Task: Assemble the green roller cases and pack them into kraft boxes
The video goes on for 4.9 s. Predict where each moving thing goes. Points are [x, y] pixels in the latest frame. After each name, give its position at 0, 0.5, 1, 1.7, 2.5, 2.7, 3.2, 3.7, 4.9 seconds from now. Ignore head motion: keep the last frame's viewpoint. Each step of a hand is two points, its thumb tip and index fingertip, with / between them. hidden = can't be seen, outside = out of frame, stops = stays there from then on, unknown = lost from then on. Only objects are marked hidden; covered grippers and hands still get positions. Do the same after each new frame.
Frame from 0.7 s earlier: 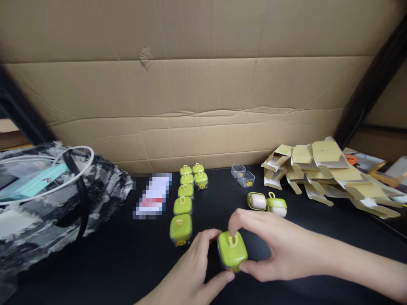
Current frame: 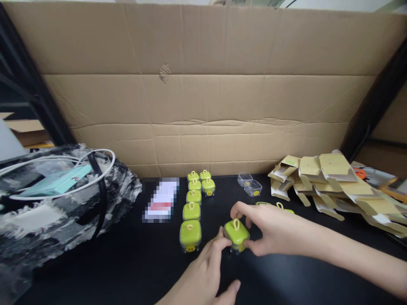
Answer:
green roller with loop handle: [236, 231] [211, 196] stops
green roller with loop handle: [264, 205] [264, 205] [264, 205] [291, 251] [268, 226] [252, 252] [246, 267] [246, 264] [215, 212]
clear plastic roller cover: [237, 245] [212, 205] [215, 204] [215, 204] [215, 204] [215, 204] [215, 204] [215, 204] hidden
clear plastic roller cover: [252, 188] [252, 188] [251, 193] [242, 269] [243, 270] [239, 275] [244, 282] [244, 281] [216, 223]
left hand: [230, 283]/[233, 245] [227, 281]/[236, 272] [230, 281]/[236, 250] [240, 295]/[236, 255] [245, 299]/[237, 256] [246, 296]/[238, 248] [245, 298]/[237, 248] [247, 297]/[239, 249] [232, 296]/[233, 293]
right hand: [252, 240]/[236, 223] [215, 202]/[209, 184] [256, 193]/[255, 193] [303, 284]/[268, 232] [271, 243]/[254, 233] [258, 276]/[247, 246] [252, 297]/[236, 259] [252, 282]/[243, 260] [242, 181]/[239, 174]

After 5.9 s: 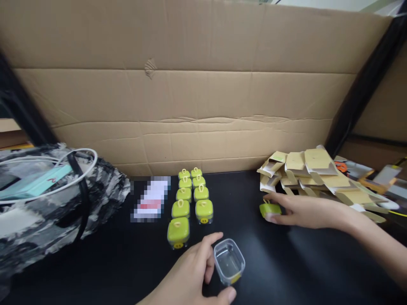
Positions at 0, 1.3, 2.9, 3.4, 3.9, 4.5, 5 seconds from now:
green roller with loop handle: [270, 211] [235, 265] [200, 230] [200, 230] [200, 229] [200, 225] [200, 225]
clear plastic roller cover: [229, 261] [229, 276] [200, 244] [200, 244] [200, 243] [200, 239] [200, 239]
left hand: [223, 290]/[226, 239] [235, 304]/[224, 248] [186, 167]/[187, 168] [165, 175]/[167, 173] [189, 253]/[174, 199] [181, 222]/[164, 180] unknown
right hand: [272, 215]/[266, 203] [238, 302]/[221, 257] unknown

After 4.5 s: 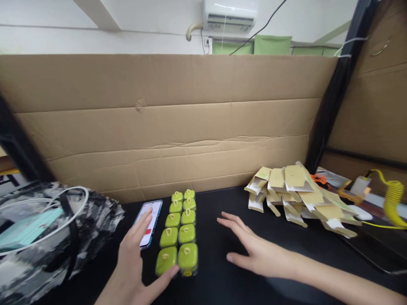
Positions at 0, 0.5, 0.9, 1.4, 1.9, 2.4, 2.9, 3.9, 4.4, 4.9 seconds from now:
kraft box with green label: [259, 179] [259, 179] [256, 182] [235, 215] [230, 239] [226, 238] stops
right hand: [229, 261]/[217, 222] [240, 250]/[228, 234] [247, 181]/[249, 172] [242, 232]/[233, 227] outside/[238, 260] [254, 284]/[243, 277] [252, 278]/[245, 282] [249, 276]/[245, 281] [248, 267]/[239, 264] [245, 261]/[238, 256]

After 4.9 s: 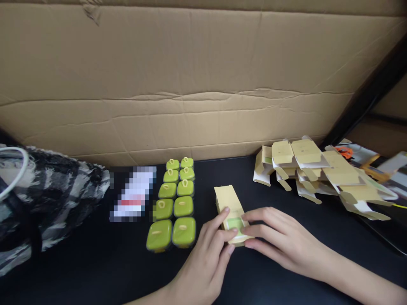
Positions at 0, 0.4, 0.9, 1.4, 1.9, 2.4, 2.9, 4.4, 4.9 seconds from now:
kraft box with green label: [231, 212] [231, 193] [222, 173] stops
kraft box with green label: [307, 152] [307, 152] [312, 150] [315, 151] [243, 218] [232, 224] [238, 224] [255, 180] [238, 161]
left hand: [227, 247]/[242, 234] [230, 260]/[248, 238] [227, 266]/[242, 236] [230, 265]/[239, 227] [236, 269]/[245, 232] [233, 261]/[237, 233] [228, 259]/[245, 240] [232, 269]/[243, 239] [237, 272]/[245, 241]
right hand: [252, 243]/[244, 237] [242, 209]/[238, 208] [281, 159]/[278, 149] [326, 155]/[323, 148] [267, 276]/[249, 251] [279, 304]/[243, 253] [265, 281]/[253, 269] [271, 188]/[266, 190] [250, 168]/[250, 169]

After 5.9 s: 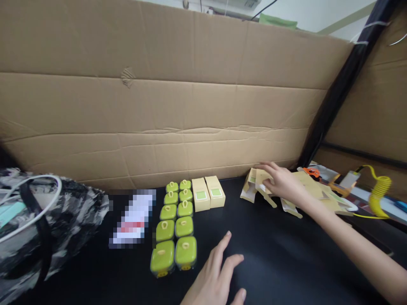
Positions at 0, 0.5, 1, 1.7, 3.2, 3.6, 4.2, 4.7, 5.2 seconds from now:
kraft box with green label: [265, 179] [261, 181] [242, 250] [235, 243] [231, 236] [248, 207] [228, 190] stops
kraft box with green label: [250, 184] [250, 184] [250, 184] [250, 184] [250, 184] [250, 184] [250, 184] [251, 183] [249, 225]
left hand: [232, 293]/[243, 261] [227, 281]/[234, 243] outside/[238, 245] outside/[237, 244] [232, 270]/[238, 249] [232, 291]/[236, 243] [231, 296]/[240, 261] [230, 294]/[240, 262] [242, 302]/[239, 246]
right hand: [264, 178]/[254, 168] [271, 185]/[261, 180] [272, 287]/[249, 259] [259, 278]/[250, 274] [247, 266]/[242, 262] [265, 217]/[260, 218] [236, 197]/[233, 194] [245, 187]/[244, 180] [277, 266]/[249, 240]

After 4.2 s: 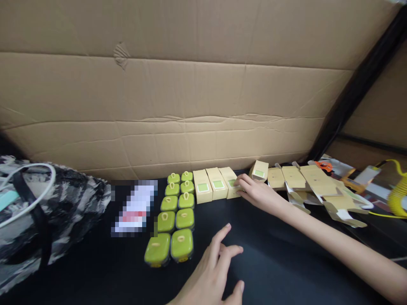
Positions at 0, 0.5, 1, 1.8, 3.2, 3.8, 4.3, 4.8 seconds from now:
kraft box with green label: [259, 171] [256, 177] [254, 223] [245, 239] hidden [254, 180] [244, 179] [245, 179]
left hand: [231, 288]/[241, 255] [230, 286]/[241, 256] [242, 294]/[241, 241] [236, 285]/[246, 244] [242, 277]/[235, 225] [247, 290]/[241, 240] [245, 285]/[240, 242] [244, 291]/[238, 242]
right hand: [239, 190]/[237, 187] [249, 180]/[248, 173] [281, 263]/[252, 236] outside unknown

